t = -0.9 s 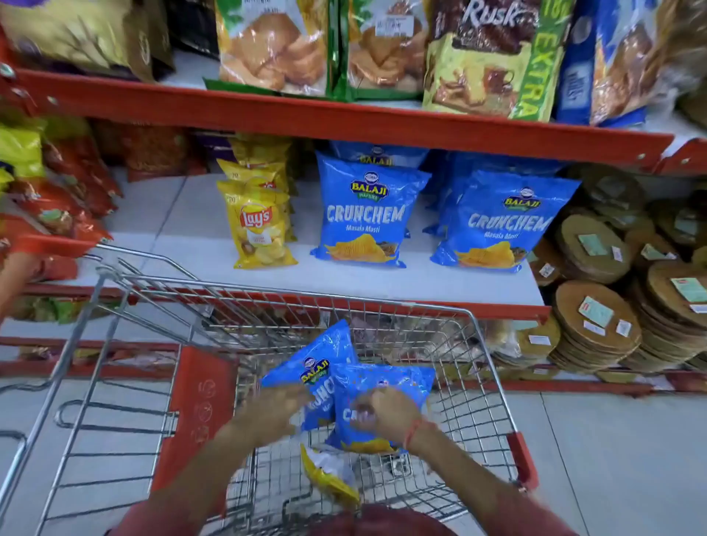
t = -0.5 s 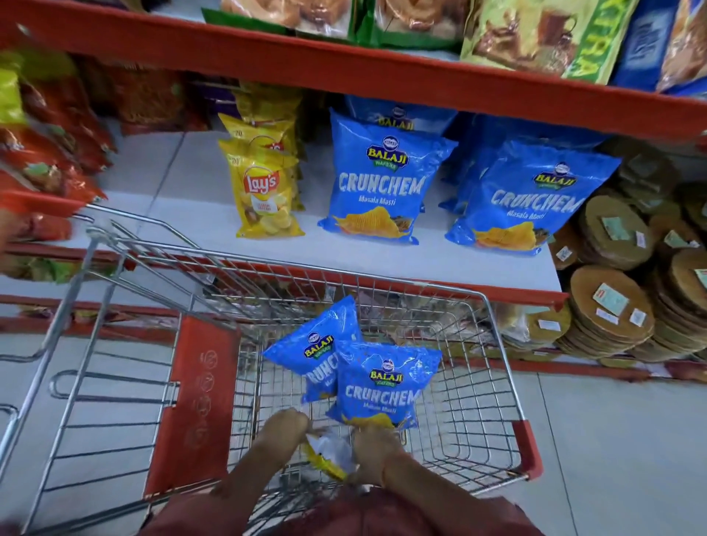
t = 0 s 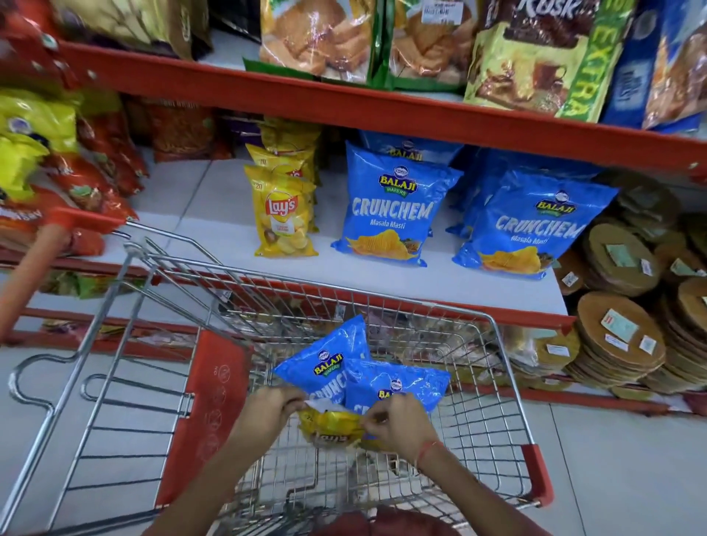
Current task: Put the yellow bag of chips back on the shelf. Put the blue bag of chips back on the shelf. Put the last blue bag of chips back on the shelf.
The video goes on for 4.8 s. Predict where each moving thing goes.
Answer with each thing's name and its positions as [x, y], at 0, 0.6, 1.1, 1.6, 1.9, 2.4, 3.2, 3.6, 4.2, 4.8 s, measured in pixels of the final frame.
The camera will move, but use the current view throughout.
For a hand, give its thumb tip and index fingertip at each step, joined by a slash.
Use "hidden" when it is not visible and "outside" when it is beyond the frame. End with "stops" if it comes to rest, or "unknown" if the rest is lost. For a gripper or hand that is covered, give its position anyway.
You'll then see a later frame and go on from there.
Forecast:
yellow Lay's chips bag: [330, 424] [313, 236] [296, 235] [297, 242] stops
blue Balaji Crunchem chips bag: [395, 396] [395, 396] [395, 396] [395, 396] [395, 396] [394, 410] [456, 246] [431, 250] stops
blue Balaji Crunchem chips bag: [326, 366] [326, 366] [326, 366] [326, 366] [326, 366] [326, 366] [326, 366] [326, 366] [326, 366] [332, 381]
left hand: [304, 403]/[307, 400] [266, 206]/[268, 199] [263, 197]/[265, 196] [286, 295]/[280, 286] [342, 367]/[341, 351] [343, 381]/[345, 375] [374, 190]/[377, 186] [372, 208]/[370, 203] [307, 354]/[307, 335] [288, 375]/[290, 374]
right hand: [367, 420]/[365, 424] [354, 212]/[354, 209] [326, 200]/[328, 198] [355, 303]/[356, 302] [421, 376]/[427, 361] [442, 391]/[440, 383] [536, 191]/[535, 184] [489, 212]/[486, 207] [376, 327]/[375, 321] [364, 348]/[371, 345]

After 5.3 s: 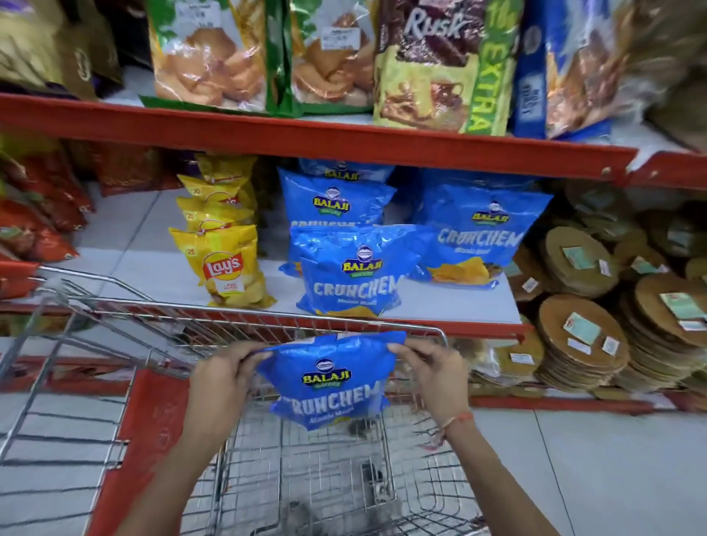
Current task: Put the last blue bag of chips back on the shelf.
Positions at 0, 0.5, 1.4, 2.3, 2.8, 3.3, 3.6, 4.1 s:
yellow Lay's chips bag: [229, 267] [229, 267] [229, 267] [205, 269] stops
blue Balaji Crunchem chips bag: [355, 271] [355, 271] [355, 271] [355, 271] [355, 271] [325, 266] [322, 266] [329, 264]
blue Balaji Crunchem chips bag: [329, 380] [469, 291] [505, 278] [505, 278] [505, 278] [505, 278] [505, 278] [492, 280]
left hand: [264, 356]/[268, 352] [422, 265]/[419, 258] [404, 236]/[398, 230] [155, 231]/[175, 225] [277, 224]/[275, 210] [266, 218]/[266, 217] [264, 215]/[263, 209] [463, 245]/[450, 234]
right hand: [391, 349]/[393, 346] [558, 246]/[558, 246] [471, 201]/[475, 192] [229, 238]/[234, 231] [324, 236]/[336, 205] [387, 233]/[387, 221] [383, 233]/[390, 223] [545, 242]/[533, 222]

